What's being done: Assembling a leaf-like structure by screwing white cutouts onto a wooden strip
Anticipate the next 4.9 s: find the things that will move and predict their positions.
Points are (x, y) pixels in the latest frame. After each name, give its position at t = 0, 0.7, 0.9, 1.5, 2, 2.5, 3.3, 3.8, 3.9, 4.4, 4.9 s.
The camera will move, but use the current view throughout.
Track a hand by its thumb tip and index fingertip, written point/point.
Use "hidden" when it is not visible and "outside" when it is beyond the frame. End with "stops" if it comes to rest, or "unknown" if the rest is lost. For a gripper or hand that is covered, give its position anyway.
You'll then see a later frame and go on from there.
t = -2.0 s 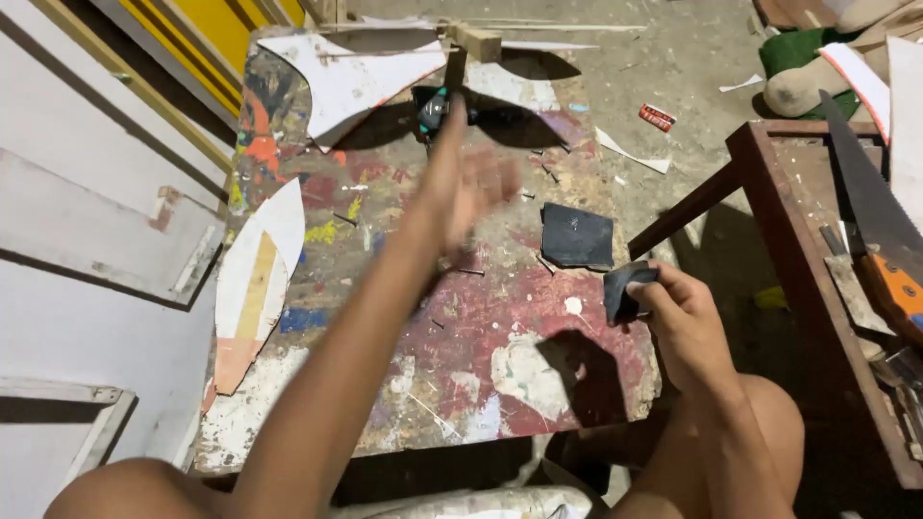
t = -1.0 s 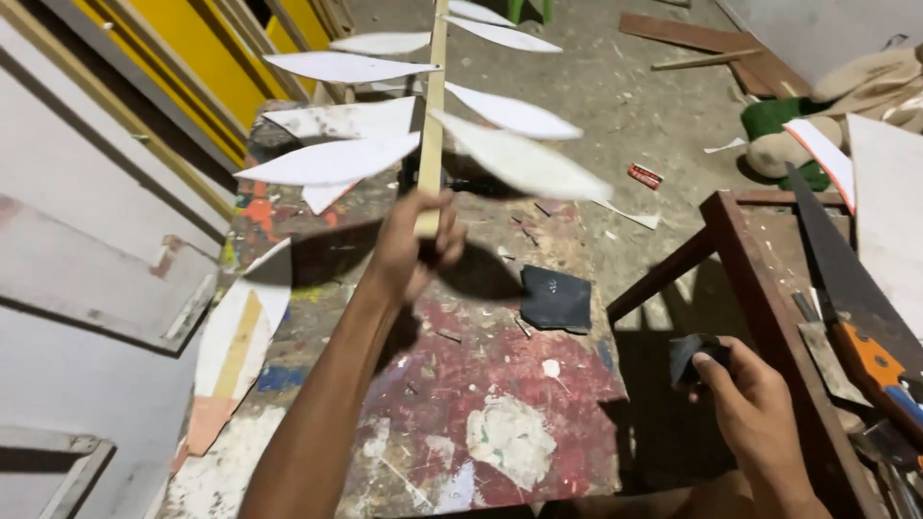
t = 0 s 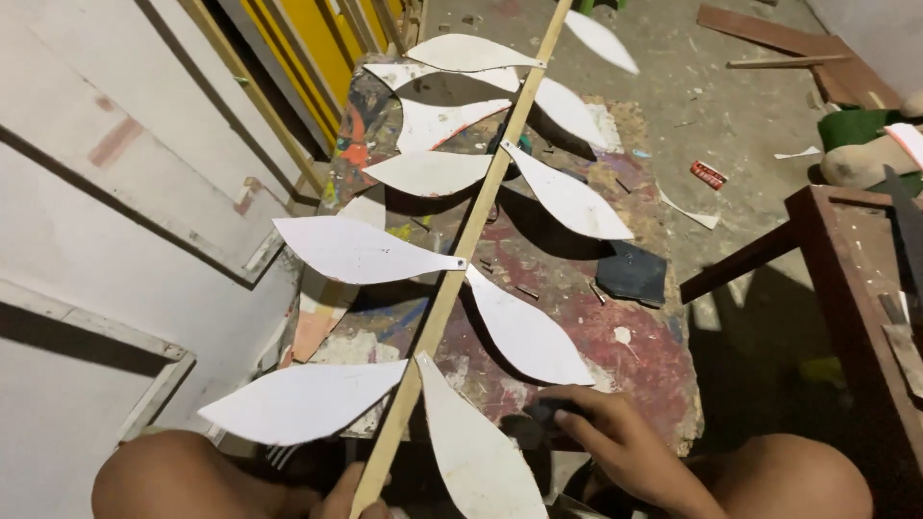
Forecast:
wooden strip with white leaf cutouts: (486, 198) (470, 197) (477, 205) (477, 196) (477, 200) (479, 199) (491, 191) (522, 192) (529, 192) (571, 194) (495, 199)
small folded black sandpaper: (545, 414) (449, 358) (448, 364) (488, 403) (496, 406) (502, 412) (467, 391) (540, 422) (510, 405) (536, 418) (509, 430)
left hand: (362, 498)/(380, 476) (436, 441)/(399, 422) (439, 421)/(425, 420) (438, 408)/(418, 377) (439, 407)/(413, 375) (437, 406)/(412, 375) (430, 403)/(414, 375) unknown
right hand: (562, 410)/(535, 398) (460, 365)/(441, 347) (461, 365)/(443, 346) (492, 407)/(465, 397) (506, 404)/(477, 402) (514, 411)/(486, 409) (479, 411)/(461, 395) (555, 433)/(535, 429) (525, 409)/(502, 403) (545, 436)/(522, 423) (522, 439)/(500, 428)

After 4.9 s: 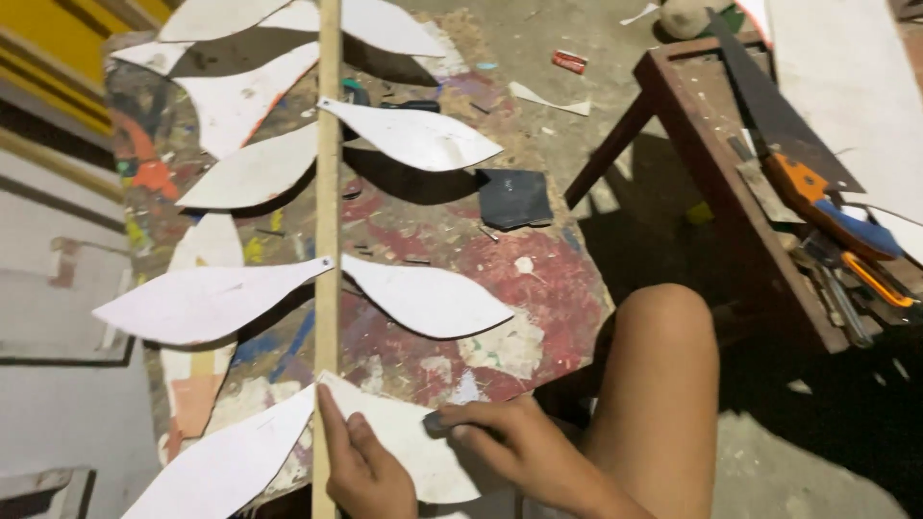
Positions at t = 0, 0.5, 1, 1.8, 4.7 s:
wooden strip with white leaf cutouts: (329, 180) (309, 189) (306, 191) (310, 193) (308, 174)
small folded black sandpaper: (437, 424) (417, 439) (348, 412) (472, 492) (473, 474)
left hand: (351, 420)/(320, 390) (326, 430)/(296, 393) (318, 433)/(289, 395) (320, 433)/(290, 399) (365, 431)/(362, 416)
right hand: (452, 430)/(429, 425) (425, 448)/(400, 432) (366, 418)/(343, 408) (479, 498)/(457, 467) outside/(435, 484)

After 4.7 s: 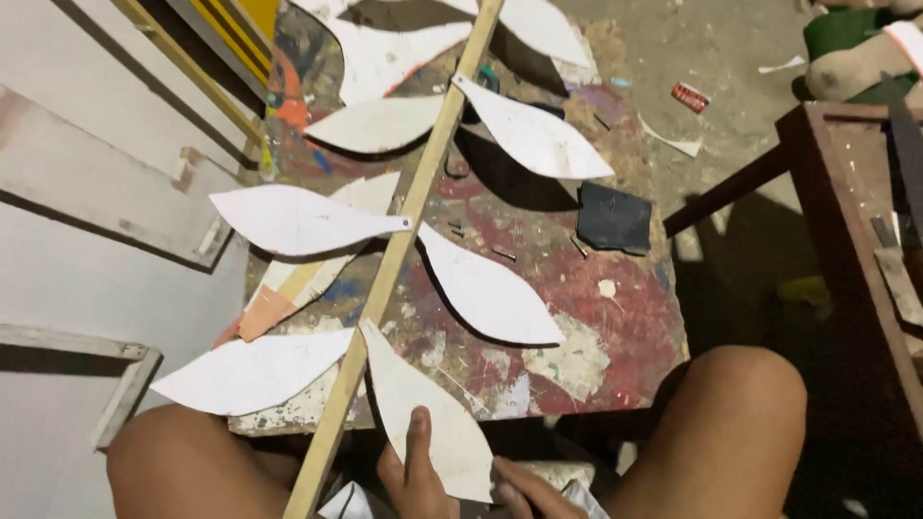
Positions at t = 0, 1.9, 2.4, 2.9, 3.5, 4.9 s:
small folded black sandpaper: (498, 480) hidden hidden hidden (488, 439) outside
left hand: (419, 404)/(416, 389) (472, 325)/(470, 319) unknown

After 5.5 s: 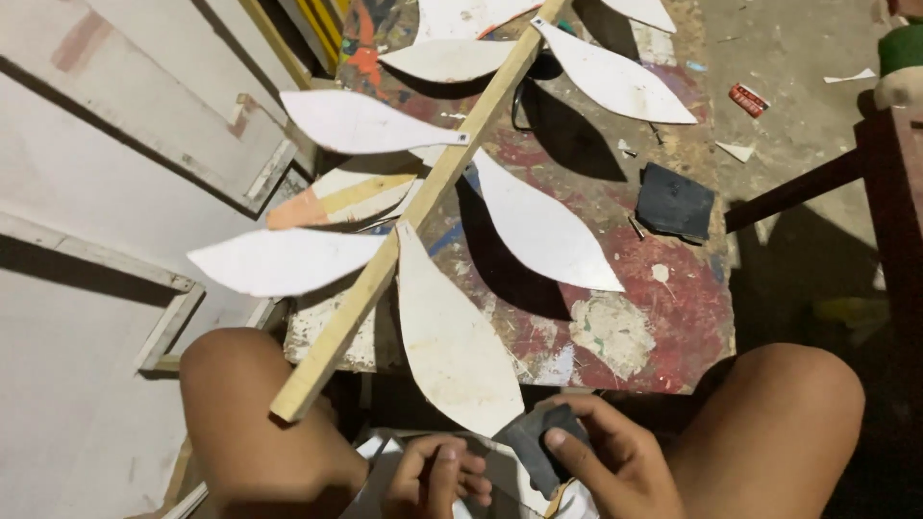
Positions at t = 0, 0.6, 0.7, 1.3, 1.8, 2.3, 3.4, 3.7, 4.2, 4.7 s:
wooden strip with white leaf cutouts: (505, 79) (503, 74) (511, 74) (536, 97) (533, 91) (545, 70) (553, 83) stops
small folded black sandpaper: (545, 441) (564, 440) (577, 431) (564, 383) (583, 355) (557, 248) (576, 300) (598, 337) (585, 332) (596, 366)
left hand: (444, 445)/(459, 443) (444, 388)/(436, 396) (485, 402)/(472, 413) (485, 404)/(462, 406) (468, 370)/(490, 407) (489, 362)/(533, 401) (508, 376)/(553, 416) (517, 373)/(565, 409) (511, 379)/(555, 414) (492, 375)/(530, 409)
right hand: (555, 434)/(542, 416) (584, 430)/(571, 396) (598, 427)/(593, 392) (580, 375)/(575, 361) (592, 348)/(599, 331) (546, 255)/(544, 244) (557, 312)/(561, 287) (558, 349)/(564, 318) (557, 342)/(570, 300) (552, 351)/(570, 302)

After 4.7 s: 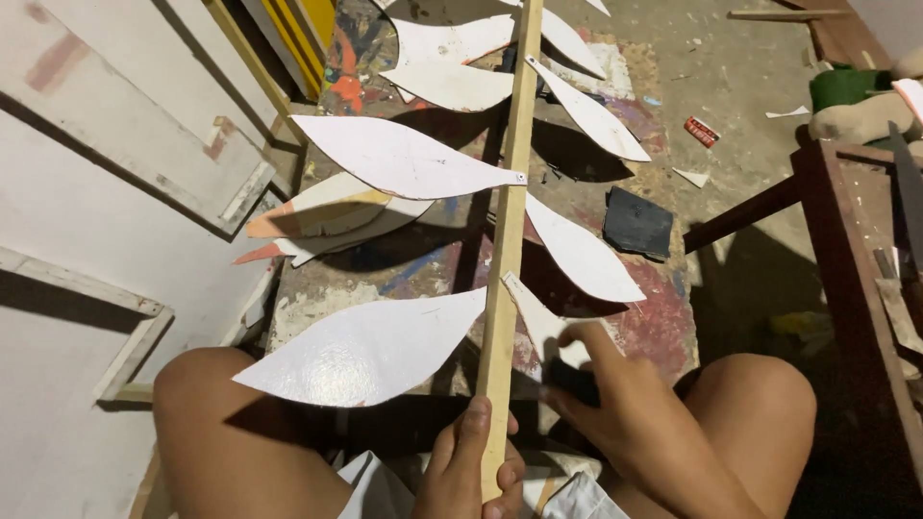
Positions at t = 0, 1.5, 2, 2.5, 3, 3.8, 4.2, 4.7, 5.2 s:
wooden strip with white leaf cutouts: (522, 115) (496, 116) (469, 133) (445, 147) (426, 159) (431, 159) (429, 160) (435, 163) (446, 159)
small folded black sandpaper: (571, 379) (671, 374) (600, 376) stops
small black screw: hidden hidden hidden hidden (515, 274) (442, 327) (435, 329) (419, 340) (428, 337)
left hand: (473, 391)/(511, 424) (405, 428)/(407, 420) unknown
right hand: (529, 366)/(545, 318) (675, 378)/(663, 351) (603, 329)/(590, 317) (612, 153)/(614, 148) (524, 276)/(511, 276) (452, 333)/(439, 331) (452, 342)/(441, 334) (433, 356)/(433, 346) (432, 338)/(437, 333)

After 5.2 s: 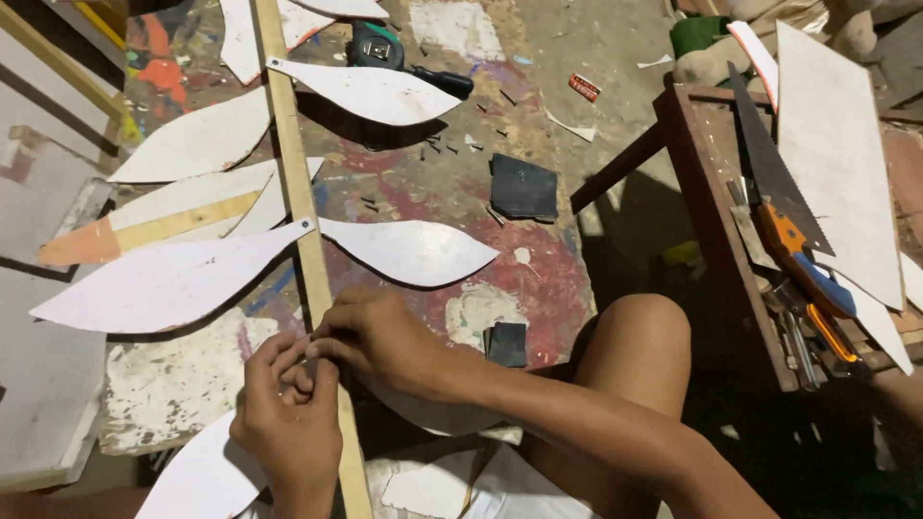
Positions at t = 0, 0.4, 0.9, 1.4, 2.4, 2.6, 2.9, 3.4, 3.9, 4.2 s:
wooden strip with white leaf cutouts: (288, 141) (298, 141) (289, 139) (283, 134) (270, 140) (261, 144) (255, 146) (260, 146) (251, 148) (252, 148)
black-handled screwdriver: (441, 81) (441, 81) (441, 81) (442, 80) (498, 177) (378, 275) (360, 291) (359, 302) (340, 293) (346, 297)
small black screw: (309, 347) (315, 349) (311, 343) (325, 344) stops
left hand: (317, 356)/(289, 338) (309, 357)/(306, 340) (316, 350)/(309, 334) (327, 349)/(317, 338) (327, 355)/(319, 338) (322, 354)/(322, 336) (323, 357)/(322, 338) (322, 363)/(321, 335) (313, 364)/(322, 341) (307, 369)/(320, 330)
right hand: (311, 348)/(320, 341) (311, 341)/(339, 344) (313, 333)/(343, 344) (471, 85)/(459, 59) (528, 162)/(515, 150) (394, 270)/(382, 251) (372, 291)/(359, 264) (371, 308)/(359, 266) (366, 300)/(336, 247) (337, 307)/(360, 277)

